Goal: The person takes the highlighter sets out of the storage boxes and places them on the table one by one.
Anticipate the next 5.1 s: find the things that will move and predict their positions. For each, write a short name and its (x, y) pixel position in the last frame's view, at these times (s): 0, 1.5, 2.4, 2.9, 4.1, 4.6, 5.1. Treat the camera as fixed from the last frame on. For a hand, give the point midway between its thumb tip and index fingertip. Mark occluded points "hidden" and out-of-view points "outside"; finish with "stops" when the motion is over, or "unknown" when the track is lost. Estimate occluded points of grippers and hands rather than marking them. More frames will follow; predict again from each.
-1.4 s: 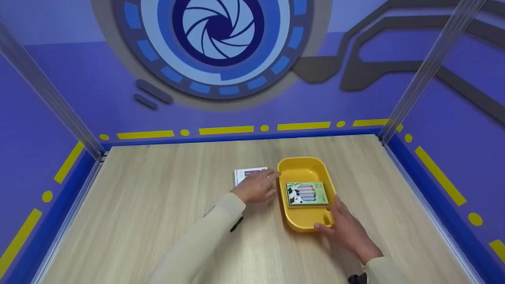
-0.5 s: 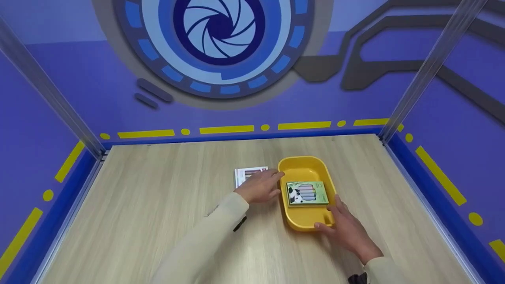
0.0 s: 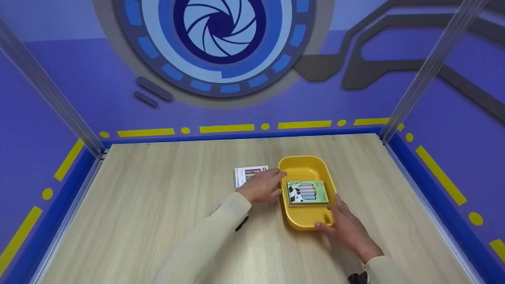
left hand: (288, 185) (293, 187) (295, 187) (298, 190) (305, 194) stops

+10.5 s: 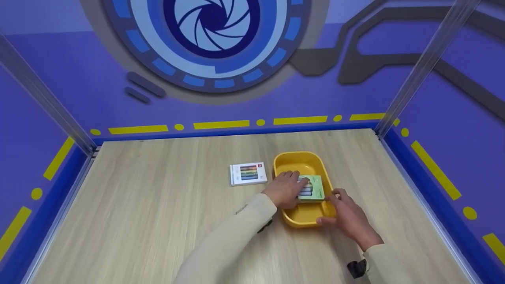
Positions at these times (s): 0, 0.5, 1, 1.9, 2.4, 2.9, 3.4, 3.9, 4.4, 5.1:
green panda highlighter box: (303, 188) (302, 188) (301, 188) (302, 186) (299, 185) (296, 185) (292, 185) (290, 185) (289, 186) (284, 186)
left hand: (307, 194) (307, 195) (305, 194) (306, 192) (302, 192) (299, 192) (296, 191) (293, 191) (292, 192) (289, 191)

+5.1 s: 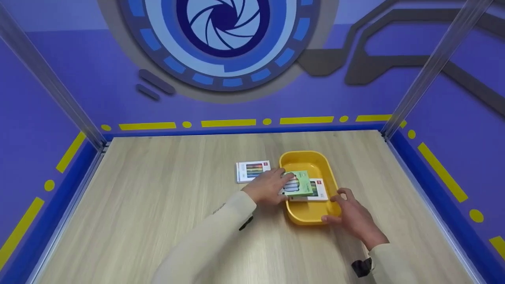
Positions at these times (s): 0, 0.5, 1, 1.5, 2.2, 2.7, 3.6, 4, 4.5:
green panda highlighter box: (290, 184) (286, 184) (281, 184) (276, 184) (272, 184) (269, 184) (260, 183) (260, 186) (258, 188)
left hand: (294, 189) (291, 189) (285, 189) (280, 189) (276, 188) (272, 189) (264, 188) (265, 190) (263, 193)

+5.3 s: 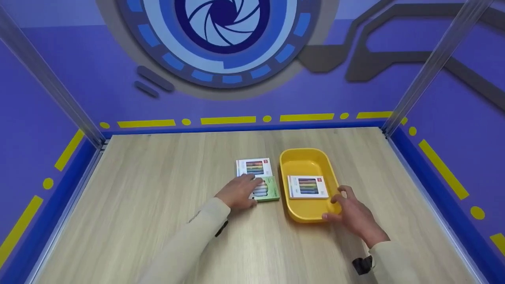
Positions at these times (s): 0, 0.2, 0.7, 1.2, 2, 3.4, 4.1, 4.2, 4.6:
left hand: (262, 193) (262, 193) (261, 193) (261, 192) (268, 189) (279, 183) (283, 182) (284, 183) (288, 183)

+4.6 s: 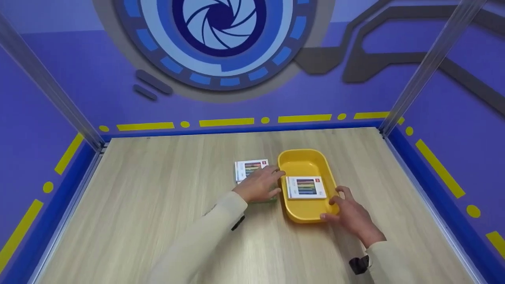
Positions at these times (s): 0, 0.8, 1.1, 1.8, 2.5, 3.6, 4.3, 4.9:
left hand: (287, 184) (291, 187) (294, 187) (297, 188) (300, 190) (304, 191) stops

